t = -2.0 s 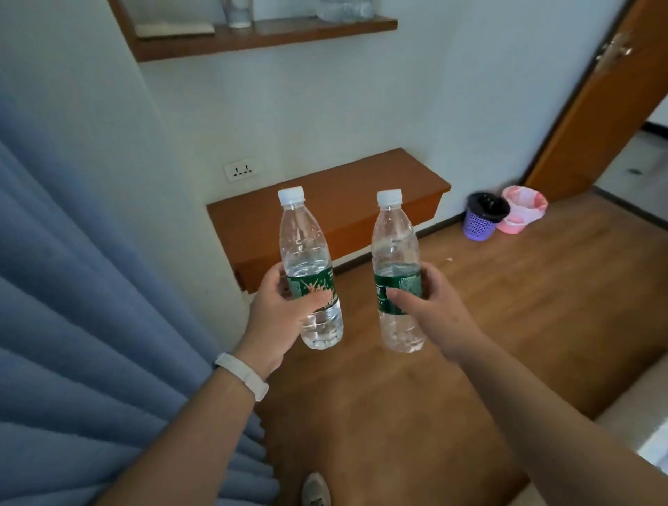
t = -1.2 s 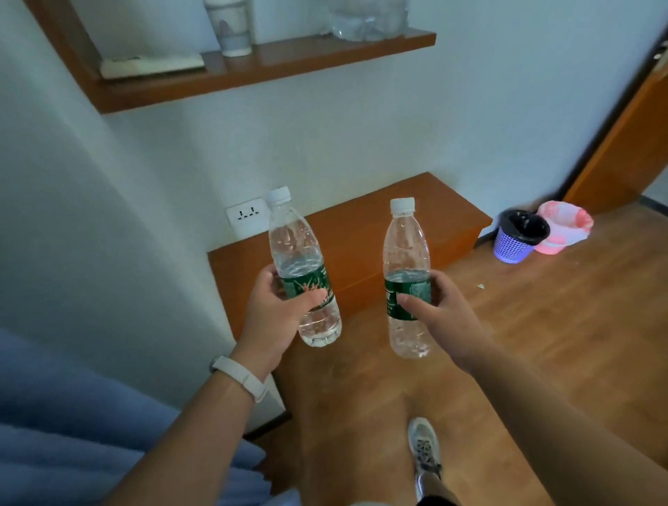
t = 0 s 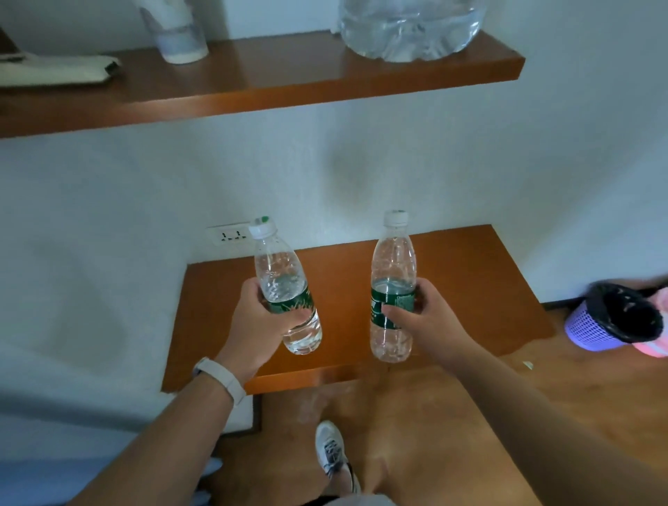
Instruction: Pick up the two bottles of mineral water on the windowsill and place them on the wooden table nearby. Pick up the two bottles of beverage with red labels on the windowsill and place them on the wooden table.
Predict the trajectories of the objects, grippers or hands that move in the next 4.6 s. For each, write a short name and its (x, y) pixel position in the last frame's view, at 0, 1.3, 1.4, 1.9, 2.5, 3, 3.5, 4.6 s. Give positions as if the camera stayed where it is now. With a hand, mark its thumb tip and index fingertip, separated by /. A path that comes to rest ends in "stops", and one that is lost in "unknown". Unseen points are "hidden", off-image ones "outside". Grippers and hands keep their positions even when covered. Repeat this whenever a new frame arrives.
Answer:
clear water bottle with green label: (286, 290) (218, 301) (220, 302) (215, 312) stops
clear water bottle with green label: (392, 290) (263, 265) (263, 266) (268, 272) (264, 263) (264, 263) (264, 263) hidden
left hand: (311, 313)/(281, 281) (229, 301)/(199, 287) (230, 302)/(201, 288) (227, 307)/(200, 294) (188, 286)/(157, 265) (215, 288)/(179, 267) (228, 361)/(189, 353) unknown
right hand: (381, 308)/(393, 285) (258, 289)/(269, 261) (258, 289)/(269, 261) (264, 295)/(270, 265) (265, 262)/(270, 236) (279, 251)/(268, 235) (254, 301)/(227, 287) unknown

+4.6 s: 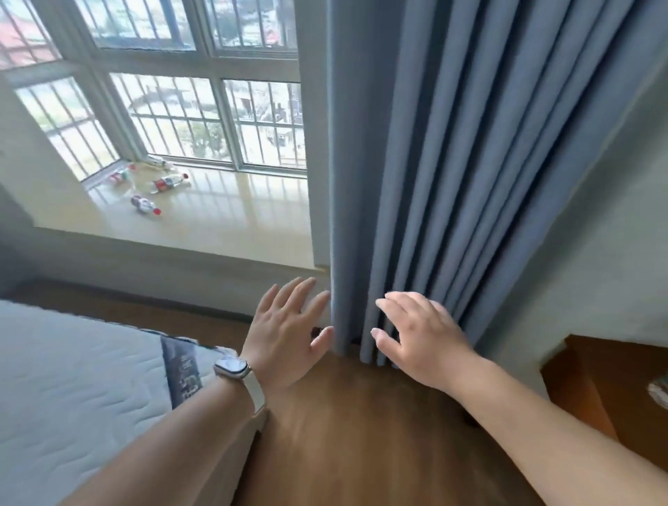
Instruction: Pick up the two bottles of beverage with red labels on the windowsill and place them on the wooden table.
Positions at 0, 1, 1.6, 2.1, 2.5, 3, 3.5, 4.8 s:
left hand: (326, 330)/(322, 297) (258, 236)/(244, 221) (235, 214)/(221, 203) (169, 195)/(158, 186) (121, 196)/(108, 188) (102, 200)/(88, 197) (103, 167)/(92, 166) outside
right hand: (375, 331)/(383, 314) (295, 219)/(290, 211) (267, 192)/(256, 186) (201, 177)/(195, 171) (156, 177)/(147, 168) (131, 181)/(124, 177) (130, 161)/(127, 158) (40, 160)/(42, 157)

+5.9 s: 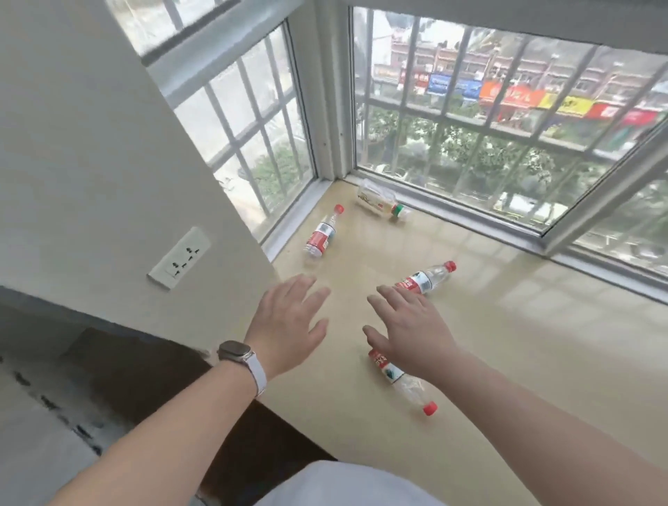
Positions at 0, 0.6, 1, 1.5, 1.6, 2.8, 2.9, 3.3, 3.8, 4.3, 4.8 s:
bottle with red label and red cap: (423, 282) (423, 282) (423, 282) (423, 282) (422, 283) (398, 261) (400, 263) (445, 315) outside hidden hidden
bottle with red label and red cap: (399, 378) (399, 378) (399, 378) (390, 366) (387, 369) (430, 358) (434, 367) (480, 478) outside hidden hidden
left hand: (322, 320)/(321, 293) (385, 289)/(392, 276) (402, 294)/(406, 286) (420, 296)/(413, 281) (419, 298)/(413, 282) (389, 285)/(391, 253) (389, 291)/(393, 254) (417, 352)/(434, 306) outside unknown
right hand: (370, 330)/(379, 310) (411, 328)/(426, 323) (402, 341)/(417, 334) (389, 362)/(404, 348) (385, 364)/(398, 352) (408, 355)/(425, 359) (412, 365)/(430, 368) (443, 457)/(479, 461) outside unknown

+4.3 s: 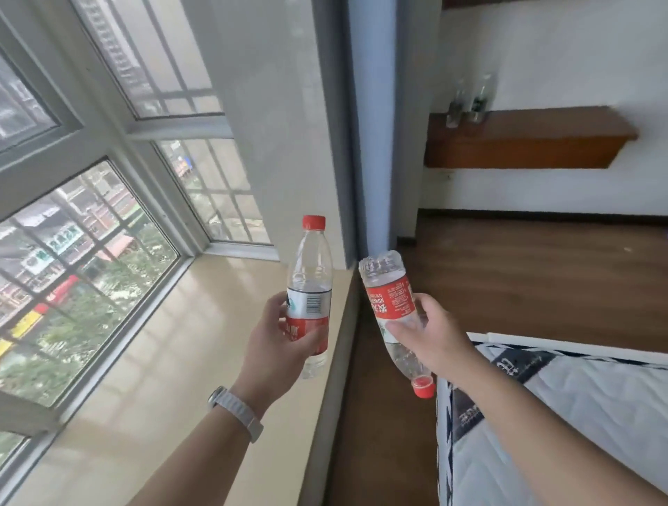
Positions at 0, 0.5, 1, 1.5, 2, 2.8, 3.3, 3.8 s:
bottle with red label and red cap: (309, 297) (384, 229) (385, 160) (407, 127) (449, 103) (467, 83) (464, 74) (477, 76)
bottle with red label and red cap: (396, 318) (466, 263) (452, 189) (466, 153) (491, 129) (516, 106) (510, 92) (512, 88)
left hand: (322, 329)/(300, 297) (392, 258)/(376, 229) (393, 180)/(379, 161) (413, 145)/(400, 126) (454, 118)/(443, 101) (472, 94)/(462, 82) (469, 83)/(462, 74) (480, 86)/(475, 76)
right hand: (383, 323)/(397, 306) (454, 262)/(466, 254) (440, 186)/(451, 180) (455, 147)/(468, 144) (484, 120)/(495, 120) (508, 96)/(521, 96) (502, 83)/(512, 83) (506, 80)/(514, 79)

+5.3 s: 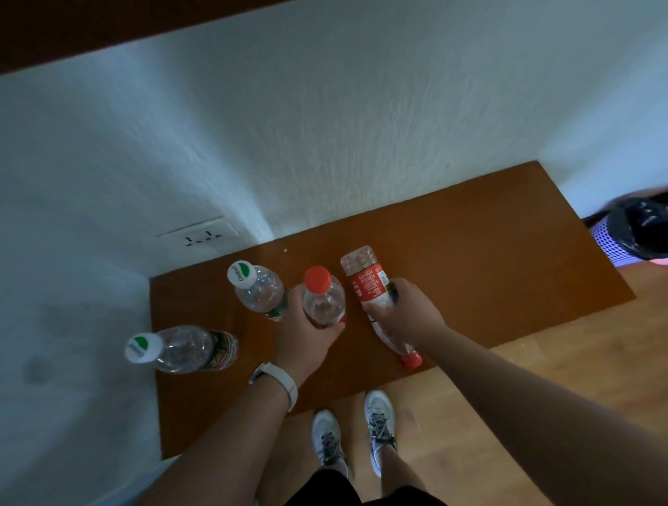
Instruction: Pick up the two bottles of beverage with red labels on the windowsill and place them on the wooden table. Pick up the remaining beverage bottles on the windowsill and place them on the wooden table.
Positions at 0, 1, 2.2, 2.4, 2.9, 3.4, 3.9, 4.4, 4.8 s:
left hand: (347, 325)/(320, 284) (297, 385)/(283, 332) outside/(251, 452) outside unknown
right hand: (363, 305)/(382, 287) (365, 344)/(372, 296) (348, 449)/(305, 384) outside/(235, 467) outside unknown

